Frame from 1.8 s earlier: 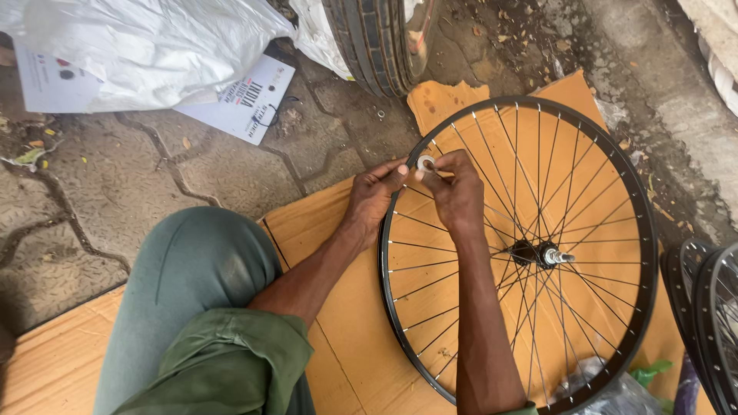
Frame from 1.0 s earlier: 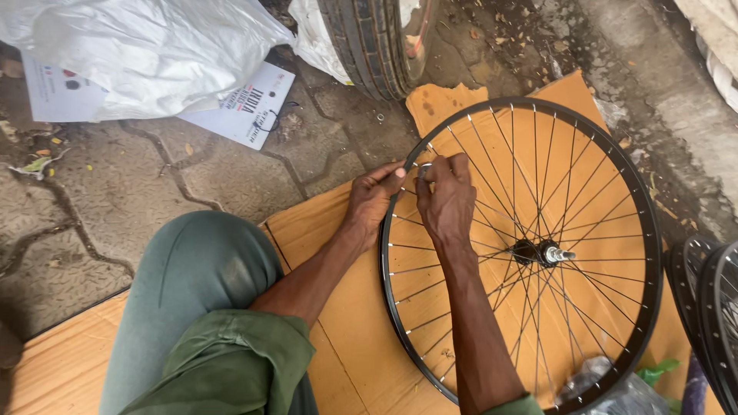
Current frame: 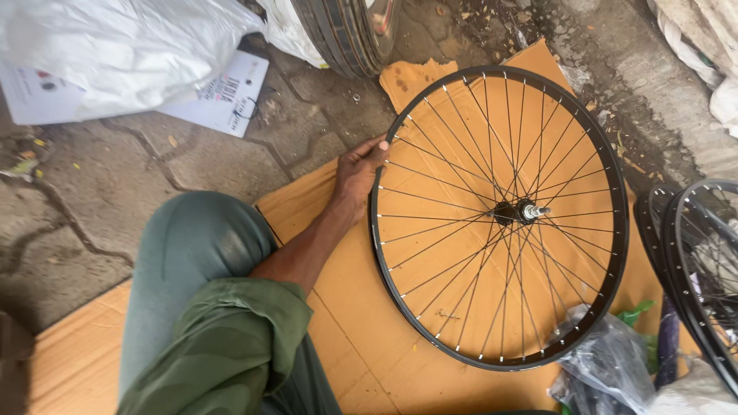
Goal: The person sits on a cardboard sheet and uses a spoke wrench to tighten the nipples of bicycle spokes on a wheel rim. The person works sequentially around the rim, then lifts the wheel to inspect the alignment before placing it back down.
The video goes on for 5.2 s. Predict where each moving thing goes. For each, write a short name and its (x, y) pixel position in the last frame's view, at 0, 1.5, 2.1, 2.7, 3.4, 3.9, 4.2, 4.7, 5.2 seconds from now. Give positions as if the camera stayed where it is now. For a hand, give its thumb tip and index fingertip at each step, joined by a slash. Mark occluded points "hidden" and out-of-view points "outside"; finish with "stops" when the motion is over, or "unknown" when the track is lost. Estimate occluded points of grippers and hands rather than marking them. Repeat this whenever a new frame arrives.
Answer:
black spoked bicycle wheel: (503, 216) (577, 191) outside outside outside outside outside outside outside
round silver spoke wrench: hidden (598, 238) outside outside outside hidden hidden hidden outside
left hand: (390, 144)/(393, 136) (491, 132)/(517, 48) outside outside (699, 400)/outside outside outside outside outside
right hand: (354, 342)/(360, 338) (567, 244)/(626, 233) outside outside outside outside outside outside outside

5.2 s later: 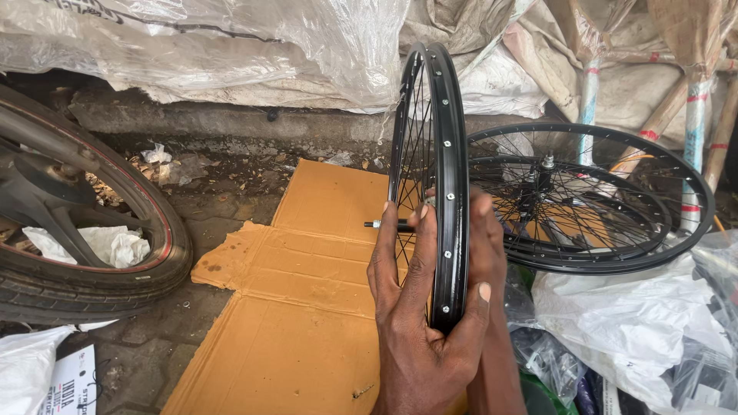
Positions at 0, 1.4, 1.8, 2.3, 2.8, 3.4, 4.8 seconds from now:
black spoked bicycle wheel: (430, 216) (427, 215) (427, 213) (430, 235) (421, 234) (426, 244) (428, 214)
left hand: (476, 297)/(427, 214) (470, 295)/(421, 221) (462, 295)/(414, 219) (466, 299)/(424, 235) (456, 274)/(409, 221) (464, 251)/(440, 233) (472, 239)/(416, 189)
right hand: (469, 198)/(442, 198) (438, 217)/(452, 227) (434, 212)/(425, 195) (445, 210)/(452, 216) (450, 229)/(439, 208) (476, 223)/(473, 200) (442, 222)/(446, 193)

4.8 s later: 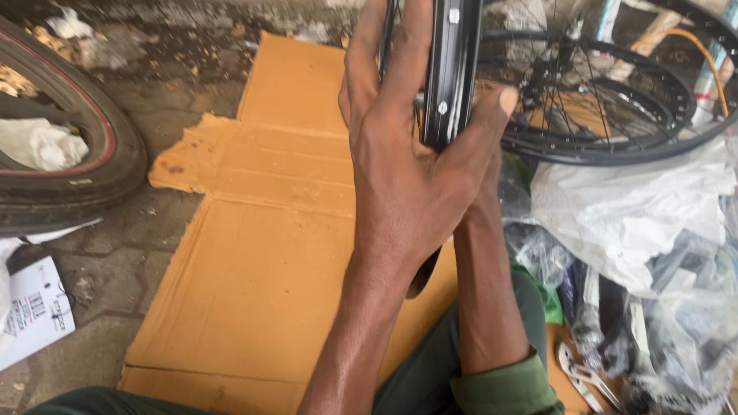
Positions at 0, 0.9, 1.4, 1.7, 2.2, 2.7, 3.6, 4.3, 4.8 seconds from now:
black spoked bicycle wheel: (444, 81) (438, 83) (438, 79) (433, 76) (432, 72) (432, 73) (425, 53) (436, 82) (432, 75)
left hand: (499, 117)/(431, 37) (453, 163)/(419, 69) (492, 124)/(432, 8) (504, 110)/outside (475, 124)/(416, 19) (477, 146)/(426, 51) (495, 80)/outside (488, 81)/outside (511, 66)/outside
right hand: (449, 102)/(456, 63) (458, 115)/(454, 67) (473, 45)/(457, 28) (452, 43)/(458, 32) (435, 43)/(413, 47) (433, 76)/(458, 69) (441, 39)/(448, 61) (464, 42)/(449, 33) (475, 46)/(463, 20)

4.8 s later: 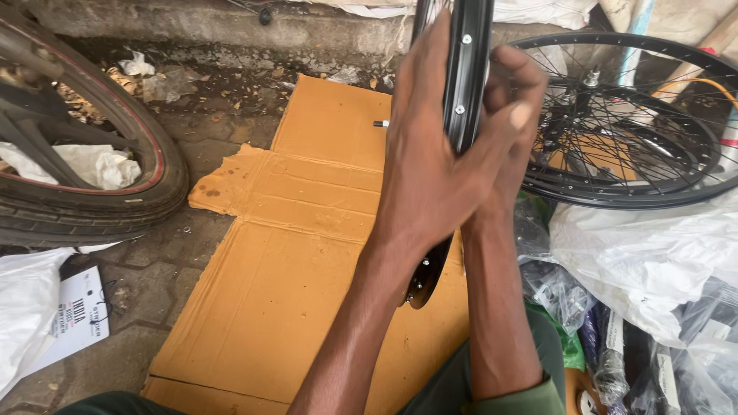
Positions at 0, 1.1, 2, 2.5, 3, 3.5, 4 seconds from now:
black spoked bicycle wheel: (450, 121) (457, 148) (465, 128) (476, 123) (436, 123) (358, 119) (324, 194)
left hand: (522, 116)/(446, 21) (505, 168)/(455, 111) (516, 154)/(459, 81) (529, 159)/(467, 83) (485, 102)/(456, 45) (360, 89)/(324, 43) (282, 248)/(256, 263)
right hand: (490, 97)/(480, 73) (503, 133)/(505, 118) (487, 101)/(464, 74) (477, 99)/(471, 85) (445, 225)/(455, 232) (432, 266)/(438, 265) (430, 240)/(421, 259)

